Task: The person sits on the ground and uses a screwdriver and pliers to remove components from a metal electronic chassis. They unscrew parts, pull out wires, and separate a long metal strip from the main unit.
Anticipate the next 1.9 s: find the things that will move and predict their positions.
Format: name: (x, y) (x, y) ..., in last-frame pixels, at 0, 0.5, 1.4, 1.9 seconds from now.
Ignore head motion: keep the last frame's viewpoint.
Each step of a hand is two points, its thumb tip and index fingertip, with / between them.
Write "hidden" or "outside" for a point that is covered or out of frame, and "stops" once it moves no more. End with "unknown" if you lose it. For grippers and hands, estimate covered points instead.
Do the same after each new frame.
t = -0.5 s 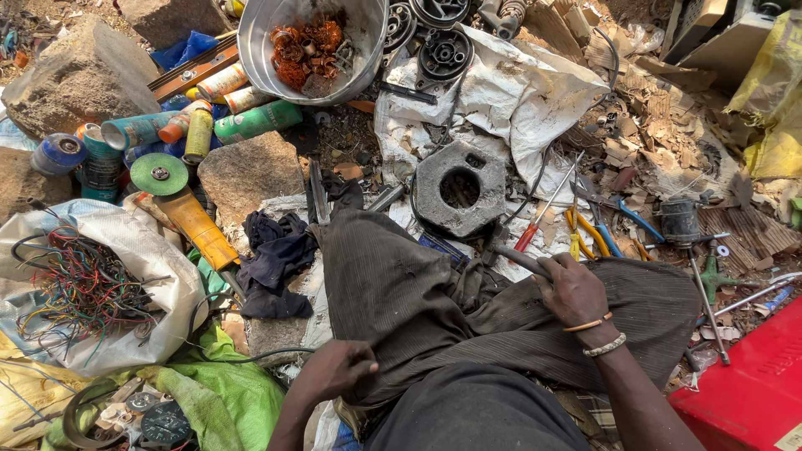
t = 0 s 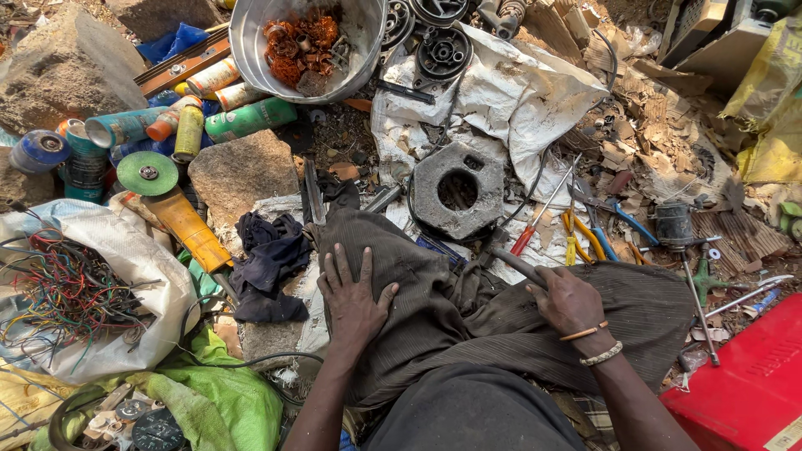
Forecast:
hammer with metal handle: (519, 264) (527, 283) stops
left hand: (396, 284)/(364, 245) (376, 228)/(364, 246) (389, 219)/(382, 223) (385, 219)/(377, 226)
right hand: (525, 289)/(537, 272) (524, 329)/(537, 289) (485, 198)/(496, 182) (471, 168)/(480, 180)

